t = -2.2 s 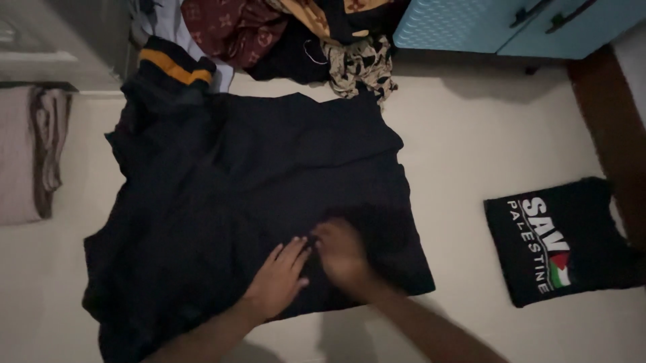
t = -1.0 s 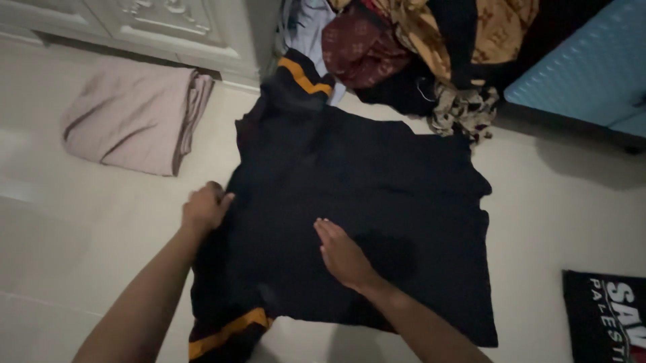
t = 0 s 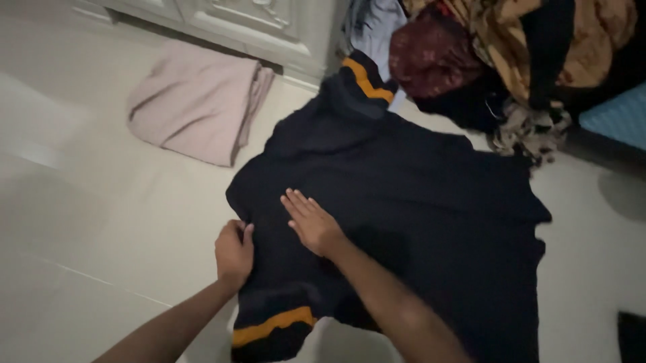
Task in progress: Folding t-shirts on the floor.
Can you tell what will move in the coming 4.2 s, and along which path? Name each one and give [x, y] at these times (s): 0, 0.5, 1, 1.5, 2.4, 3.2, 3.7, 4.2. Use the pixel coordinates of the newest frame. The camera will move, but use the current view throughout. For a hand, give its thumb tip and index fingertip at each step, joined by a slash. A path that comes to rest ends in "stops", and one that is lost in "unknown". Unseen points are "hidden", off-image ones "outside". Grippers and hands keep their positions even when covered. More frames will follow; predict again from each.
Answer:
dark t-shirt with orange sleeve stripes: [378, 227] [367, 228] [364, 227] [364, 227] [363, 228] [361, 233] [360, 235] [374, 241]
left hand: [248, 224]/[241, 229] [216, 212]/[207, 224] [285, 286]/[282, 267] [258, 290]/[269, 253] [199, 328]/[265, 264] [205, 359]/[250, 327] outside outside/[284, 356]
right hand: [291, 221]/[286, 196] [287, 211]/[281, 191] [298, 220]/[295, 200] [293, 268]/[288, 235] [261, 338]/[253, 335] outside/[279, 358] [348, 362]/[328, 342] [405, 362]/[406, 352]

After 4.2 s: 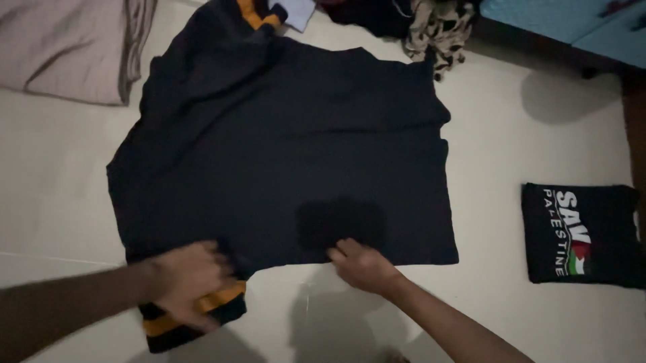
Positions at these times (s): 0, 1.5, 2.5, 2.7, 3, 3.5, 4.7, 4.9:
dark t-shirt with orange sleeve stripes: [283, 161] [289, 125] [278, 130] [280, 132] [274, 131] [285, 139] [274, 144] [273, 142]
left hand: [211, 327]/[213, 292] [218, 149]/[176, 111] [277, 169]/[284, 149] [337, 187]/[360, 154] [325, 208]/[340, 144] [359, 247]/[382, 206] [408, 243]/[422, 230] [386, 177]/[392, 169]
right hand: [340, 268]/[341, 259] [437, 173]/[439, 171] [435, 168]/[439, 179] [437, 173]/[448, 160] [435, 176]/[442, 175] [459, 166]/[453, 169] [435, 85]/[436, 94] [431, 89]/[436, 93]

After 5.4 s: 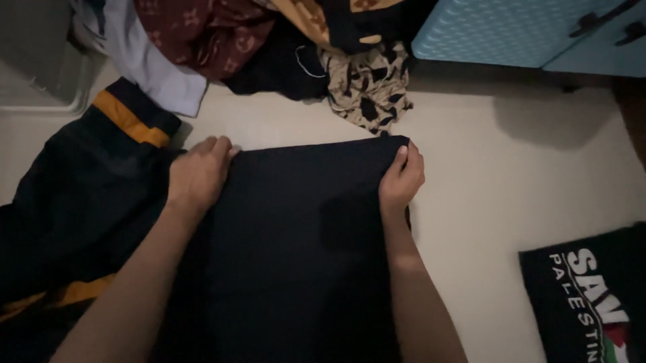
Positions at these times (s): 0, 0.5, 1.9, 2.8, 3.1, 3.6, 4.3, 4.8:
dark t-shirt with orange sleeve stripes: [192, 262] [187, 262] [183, 271] [183, 271] [183, 271] [183, 271] [186, 269] [160, 282]
left hand: [234, 153]/[227, 154] [231, 154]/[227, 145] [340, 349]/[353, 303] [143, 362]/[144, 318] outside/[86, 331] outside outside outside
right hand: [404, 148]/[408, 141] [406, 146]/[407, 150] [332, 331]/[336, 289] [229, 355]/[249, 298] outside/[137, 348] outside outside [8, 336]/outside

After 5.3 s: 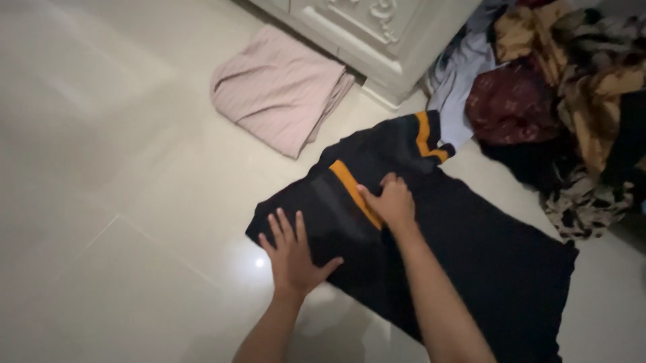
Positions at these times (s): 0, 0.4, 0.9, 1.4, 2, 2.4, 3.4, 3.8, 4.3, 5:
dark t-shirt with orange sleeve stripes: [414, 242] [408, 242] [406, 247] [412, 252] [405, 281] [404, 298] [380, 296] [389, 289] [392, 289] [399, 274]
left hand: [340, 261]/[295, 210] [289, 199]/[299, 209] [308, 206]/[301, 191] [313, 223]/[301, 190] [315, 265]/[292, 220] [314, 226]/[303, 210] [341, 162]/[334, 162] [411, 224]/[432, 214] [431, 215]/[442, 205] [458, 285]/[462, 253]
right hand: [360, 185]/[383, 182] [329, 232]/[324, 213] [326, 283]/[327, 248] [354, 289]/[374, 256] [360, 332]/[387, 294] [365, 296]/[381, 267] [369, 240]/[388, 217] [494, 303]/[494, 292] [493, 301]/[530, 308] [548, 293]/[567, 284]

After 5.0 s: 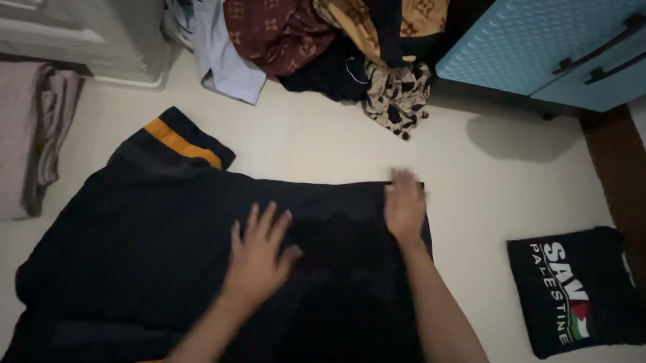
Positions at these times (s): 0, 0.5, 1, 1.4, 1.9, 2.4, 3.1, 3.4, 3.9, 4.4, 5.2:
dark t-shirt with orange sleeve stripes: [222, 277] [218, 272] [224, 271] [223, 272] [223, 272] [223, 265] [240, 276] [238, 308] [225, 325] [231, 342] [231, 342]
left hand: [290, 248]/[282, 210] [267, 194]/[256, 179] [278, 197]/[272, 171] [313, 266]/[319, 226] [311, 243]/[314, 205] [265, 171]/[259, 164] [232, 201]/[227, 180] [187, 214]/[196, 196] [176, 328]/[213, 280] [306, 296]/[299, 255] [250, 282]/[259, 264]
right hand: [393, 191]/[404, 173] [424, 196]/[432, 194] [425, 194]/[437, 188] [356, 259]/[356, 233] [358, 235]/[360, 207] [391, 176]/[392, 167] [418, 201]/[417, 189] [441, 251]/[439, 239] [435, 317]/[424, 307] [308, 289]/[319, 260] [347, 258]/[371, 234]

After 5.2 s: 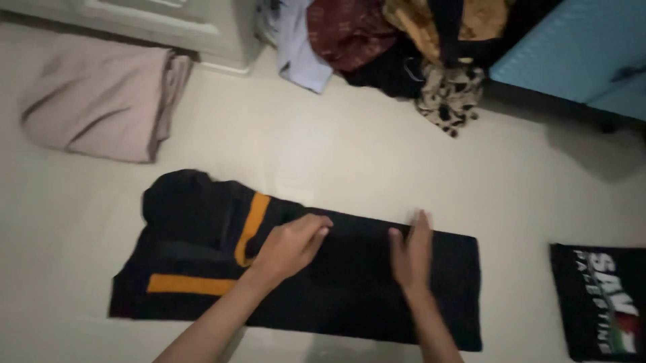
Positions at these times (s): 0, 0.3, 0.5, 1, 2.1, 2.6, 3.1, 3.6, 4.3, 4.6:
dark t-shirt with orange sleeve stripes: [298, 267] [292, 270] [291, 271] [288, 272] [270, 263] [278, 261] [278, 261] [278, 261] [238, 268] [225, 265]
left hand: [313, 229]/[322, 216] [158, 182]/[189, 209] [138, 171]/[188, 201] [175, 181]/[172, 193] [279, 213]/[280, 205] [304, 238]/[314, 221] [317, 242]/[320, 213] [191, 194]/[195, 170] [142, 179]/[144, 173] [131, 172]/[125, 186]
right hand: [391, 231]/[414, 215] [249, 207]/[271, 202] [229, 205]/[242, 203] [228, 249]/[230, 245] [384, 233]/[392, 220] [359, 246]/[386, 227] [427, 245]/[462, 239] [276, 243]/[270, 217] [263, 235]/[253, 217] [252, 234]/[248, 216]

